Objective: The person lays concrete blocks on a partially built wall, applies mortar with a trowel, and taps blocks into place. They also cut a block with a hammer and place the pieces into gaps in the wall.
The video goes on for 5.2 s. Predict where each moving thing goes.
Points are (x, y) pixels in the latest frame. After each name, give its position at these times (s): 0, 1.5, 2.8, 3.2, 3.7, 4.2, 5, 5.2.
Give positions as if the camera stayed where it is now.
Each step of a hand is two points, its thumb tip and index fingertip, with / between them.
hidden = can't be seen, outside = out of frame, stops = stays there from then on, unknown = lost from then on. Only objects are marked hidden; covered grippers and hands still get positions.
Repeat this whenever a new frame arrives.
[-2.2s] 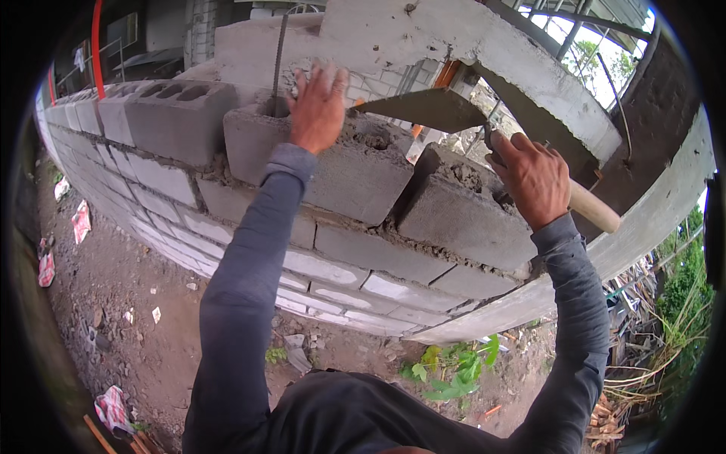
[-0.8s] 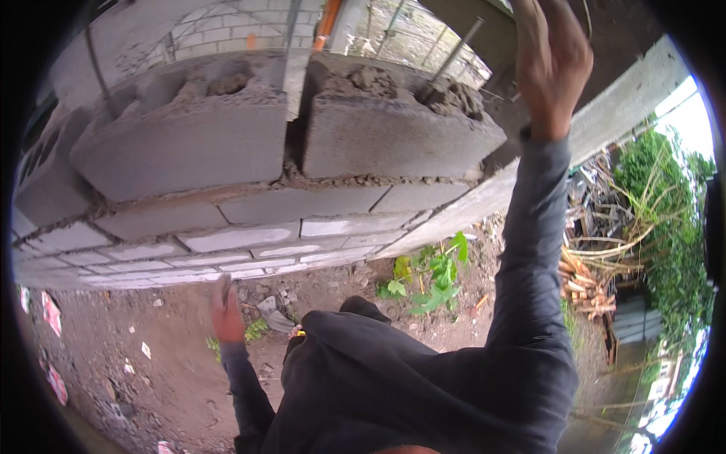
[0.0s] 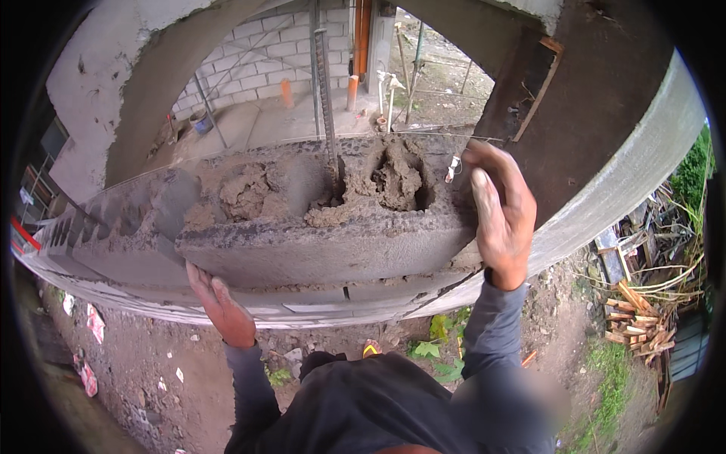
three-hole concrete block with chipped end: (329, 221) (336, 218) (332, 211) (326, 202) (333, 218) stops
left hand: (214, 279)/(192, 256) (211, 280)/(196, 262) (175, 271)/(149, 263) (157, 256)/(124, 259) (180, 264)/(153, 260) (181, 264)/(171, 251) (195, 265)/(166, 260) (199, 261)/(173, 252)
right hand: (480, 174)/(469, 148) (519, 203)/(493, 182) (508, 255)/(506, 204) (563, 254)/(529, 197) (505, 243)/(496, 207) (490, 241)/(486, 213) (482, 239)/(475, 211) (484, 231)/(479, 206)

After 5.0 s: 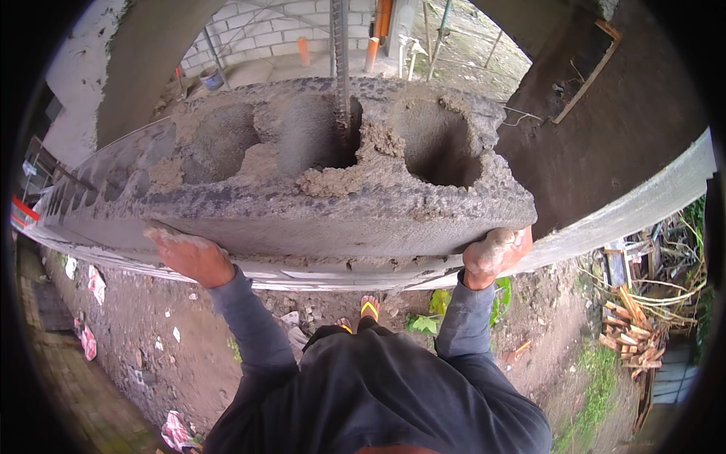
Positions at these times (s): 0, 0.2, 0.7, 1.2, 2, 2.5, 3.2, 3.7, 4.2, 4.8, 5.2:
three-hole concrete block with chipped end: (340, 187) (339, 182) (319, 197) (329, 221) (341, 221) (359, 220) (363, 209) (358, 213) (318, 233) (362, 236) (363, 223)
left hand: (183, 230)/(153, 225) (188, 225)/(160, 216) (178, 257)/(151, 255) (185, 251)/(183, 234) (184, 255)/(152, 247) (176, 249)/(140, 230) (176, 230)/(133, 220) (190, 219)/(151, 205) (173, 244)/(141, 236) (142, 302)/(157, 265) (165, 276)/(177, 268)
right hand: (509, 224)/(502, 190) (511, 214)/(507, 185) (482, 226)/(489, 187) (519, 259)/(509, 214) (508, 242)/(505, 211) (521, 241)/(511, 213) (484, 262)/(488, 223) (478, 260)/(483, 238) (476, 251)/(476, 232) (504, 269)/(501, 244) (502, 273)/(499, 249)

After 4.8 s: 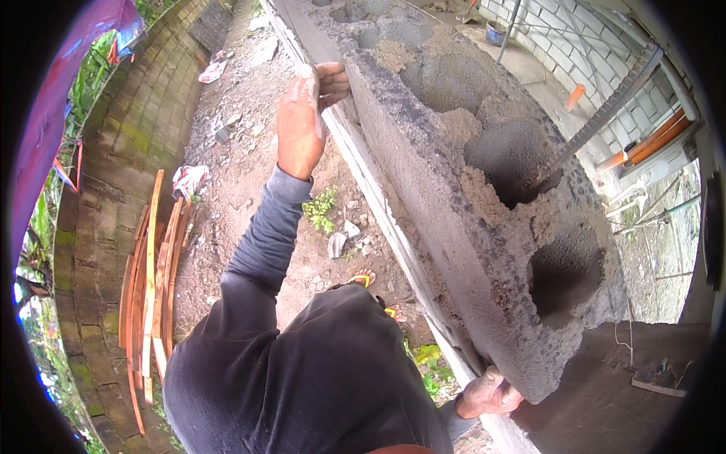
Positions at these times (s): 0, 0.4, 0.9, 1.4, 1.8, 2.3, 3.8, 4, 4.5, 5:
left hand: (305, 67)/(338, 67) (335, 77)/(346, 85) (340, 83)/(352, 85) (343, 101)/(345, 65) (339, 98)/(343, 64) (339, 77)/(351, 91) (334, 72)/(354, 95) (343, 74)/(356, 90) (340, 77)/(348, 106) (345, 76)/(359, 100)
right hand: (496, 368)/(517, 357) (492, 367)/(512, 357) (487, 368)/(511, 354) (490, 369)/(502, 361) (490, 364)/(513, 353) (490, 363)/(512, 351) (489, 352)/(511, 341) (490, 357)/(513, 346) stops

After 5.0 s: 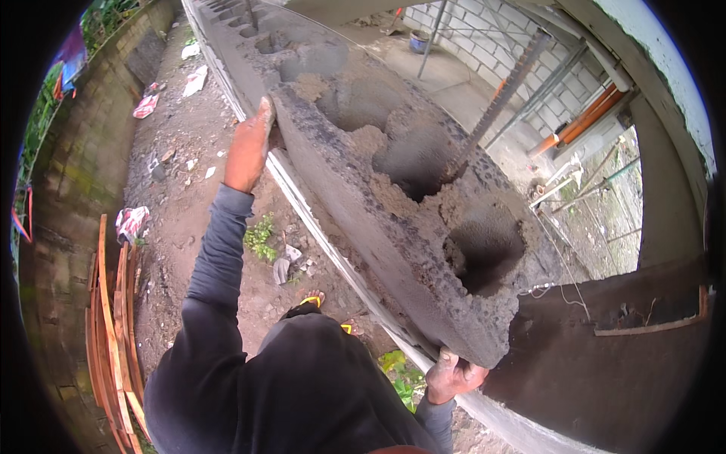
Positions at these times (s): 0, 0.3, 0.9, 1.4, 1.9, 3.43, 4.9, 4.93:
three-hole concrete block with chipped end: (395, 213) (394, 209) (405, 194) (416, 180) (412, 184) (419, 205) stops
left hand: (263, 104)/(279, 126) (259, 101)/(279, 119) (285, 93)/(291, 87) (282, 98)/(288, 83) (286, 78)/(295, 86) (231, 309)/(229, 305) (227, 327)/(230, 328) (228, 332)/(231, 333)
right hand: (449, 347)/(469, 332) (444, 343)/(469, 330) (447, 324)/(473, 311) (452, 314)/(477, 301) (460, 311)/(479, 298) unknown

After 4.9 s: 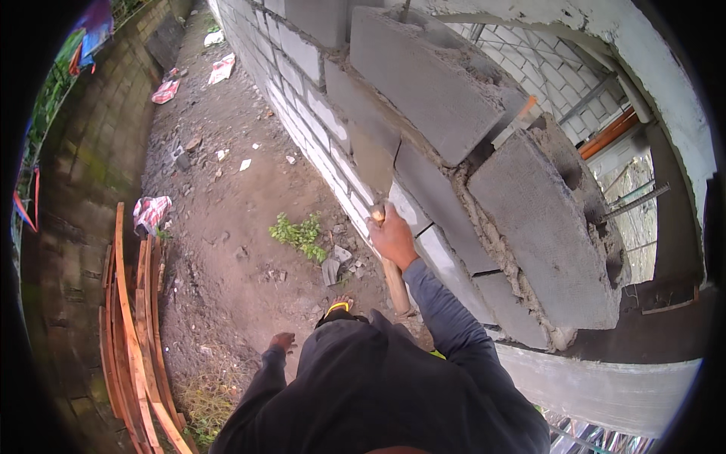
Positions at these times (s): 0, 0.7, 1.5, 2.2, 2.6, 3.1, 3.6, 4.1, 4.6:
mason's trowel with wooden handle: (375, 176) (414, 139) (408, 215) (456, 258) (481, 289) (496, 309) (516, 337) (540, 342) (647, 290)
left hand: (294, 335)/(295, 336) (292, 293)/(295, 292) (322, 285)/(325, 276) (445, 254)/(462, 263) (491, 276)/(503, 294) (496, 277)/(514, 301) (515, 305)/(528, 314) (500, 296)/(510, 314) (586, 138)/(590, 146)
right hand: (373, 217)/(384, 203) (405, 198)/(419, 191) (420, 254)/(425, 252) (469, 295)/(470, 291) (491, 325)/(489, 320) (503, 347)/(504, 342) (514, 384)/(520, 379) (537, 395)/(537, 393) (669, 322)/(673, 318)

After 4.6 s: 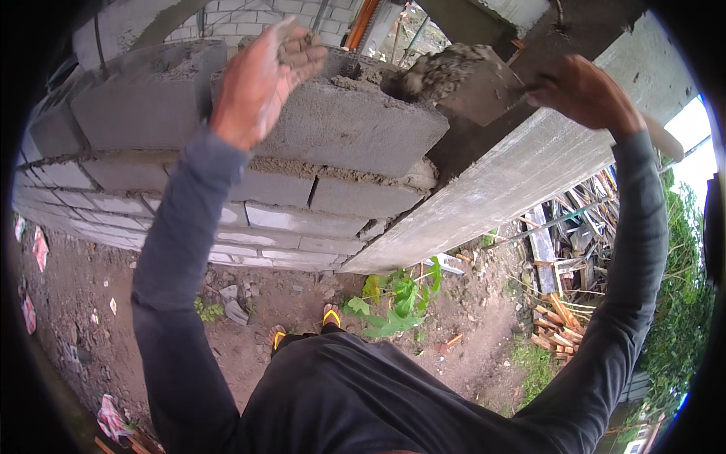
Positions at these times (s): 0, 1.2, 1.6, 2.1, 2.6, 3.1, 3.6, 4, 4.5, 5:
mason's trowel with wooden handle: (482, 89) (426, 223) (364, 249) (355, 255) (357, 258) (352, 260) (349, 259) (352, 261) (346, 258) (347, 258)
left hand: (284, 25)/(307, 28) (382, 71)/(380, 62) (400, 59)/(394, 26) (353, 174)/(288, 155) (351, 184)/(286, 163) (360, 189)/(286, 167) (363, 193)/(287, 173) (371, 192)/(296, 171) stops
right hand: (537, 95)/(539, 88) (456, 267)/(459, 255) (405, 273)/(403, 262) (392, 267)/(386, 255) (393, 268)/(386, 257) (388, 266)/(383, 254) (383, 264)/(376, 253) (384, 265)/(379, 254) (376, 264)/(370, 251) (377, 263)/(373, 252)

